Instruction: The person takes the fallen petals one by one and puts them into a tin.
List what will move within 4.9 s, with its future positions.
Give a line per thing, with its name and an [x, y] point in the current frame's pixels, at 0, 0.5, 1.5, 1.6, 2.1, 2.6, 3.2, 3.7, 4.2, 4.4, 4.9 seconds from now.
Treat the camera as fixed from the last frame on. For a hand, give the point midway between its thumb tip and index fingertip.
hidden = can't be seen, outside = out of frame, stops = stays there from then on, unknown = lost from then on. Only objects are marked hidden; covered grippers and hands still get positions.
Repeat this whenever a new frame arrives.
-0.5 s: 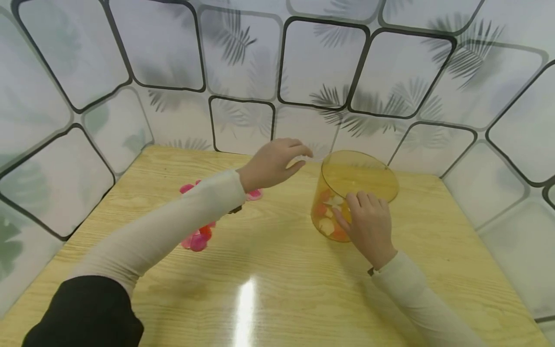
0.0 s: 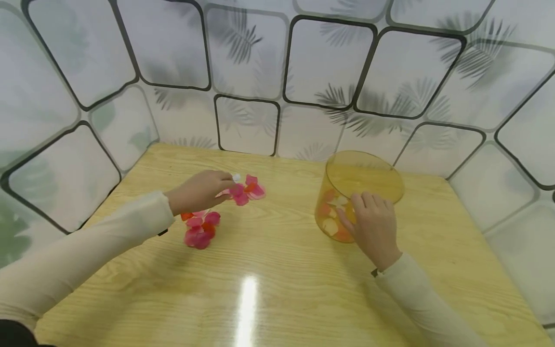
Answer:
coral pink petal: [199, 206] [199, 206] [199, 210] [199, 210] [201, 200] [244, 177] [340, 171] [358, 191] hidden hidden hidden
left hand: [234, 195] [204, 204] [204, 208] [203, 208] [207, 196] [249, 171] [344, 165] [363, 183] [365, 186] [369, 178] [334, 173]

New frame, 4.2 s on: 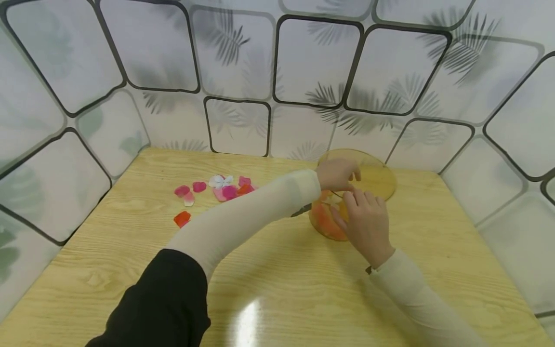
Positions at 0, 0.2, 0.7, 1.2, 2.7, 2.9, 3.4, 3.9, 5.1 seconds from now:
dark pink petal: hidden hidden hidden hidden hidden [228, 182] [231, 174] [302, 158] hidden
left hand: [357, 184] [361, 176] [325, 172] [246, 194] [231, 188] [230, 185] [234, 176] [302, 161] [354, 178]

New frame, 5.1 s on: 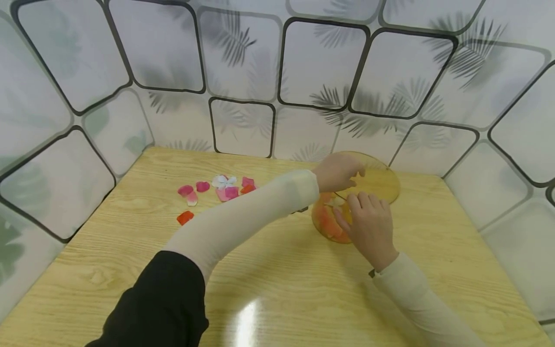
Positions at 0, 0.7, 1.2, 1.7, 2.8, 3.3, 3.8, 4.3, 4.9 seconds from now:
bright pink petal: [237, 202] [237, 202] [237, 202] [237, 202] hidden [310, 162] [361, 179] hidden hidden
left hand: [358, 180] [310, 163] [242, 191] [240, 204] [245, 191] [304, 163] [354, 178] [356, 180] [285, 169]

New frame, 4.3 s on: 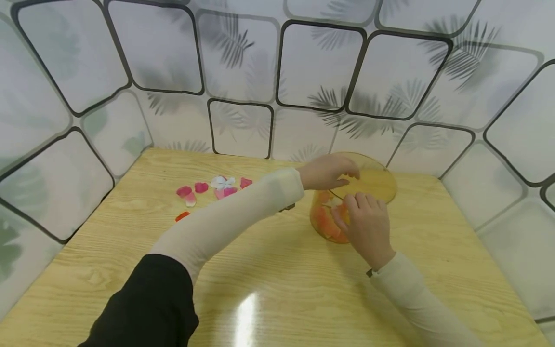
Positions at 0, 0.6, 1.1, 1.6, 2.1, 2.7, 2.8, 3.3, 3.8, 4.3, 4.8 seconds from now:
orange-red petal: [246, 190] [246, 190] [246, 190] [246, 185] [242, 180] [304, 155] [321, 159] [346, 177] hidden hidden hidden
left hand: [353, 180] [283, 170] [249, 190] [246, 189] [243, 180] [303, 154] [319, 159] [346, 175] [345, 180] [315, 181] [229, 216]

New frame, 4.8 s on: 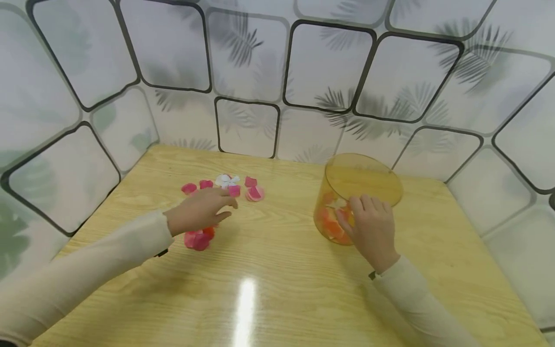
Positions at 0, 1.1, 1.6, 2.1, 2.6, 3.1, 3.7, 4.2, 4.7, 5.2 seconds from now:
magenta petal: [200, 244] hidden [201, 234] [201, 229] [222, 207] [297, 180] hidden hidden hidden hidden
left hand: [234, 214] [206, 240] [206, 241] [207, 236] [227, 216] [299, 186] [367, 170] [371, 181] [370, 183] [377, 178]

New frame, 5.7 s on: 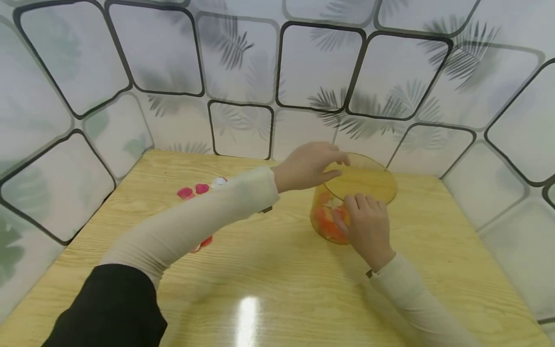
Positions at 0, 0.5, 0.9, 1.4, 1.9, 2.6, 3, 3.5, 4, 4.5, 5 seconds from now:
pink petal with white edge: [191, 243] [191, 243] [191, 243] [191, 243] [192, 239] [191, 235] [202, 215] [296, 175] [346, 183] [345, 186] hidden
left hand: [344, 172] [265, 190] [218, 209] [202, 235] [200, 242] [193, 240] [207, 222] [299, 182] [350, 185] [351, 185] [355, 176]

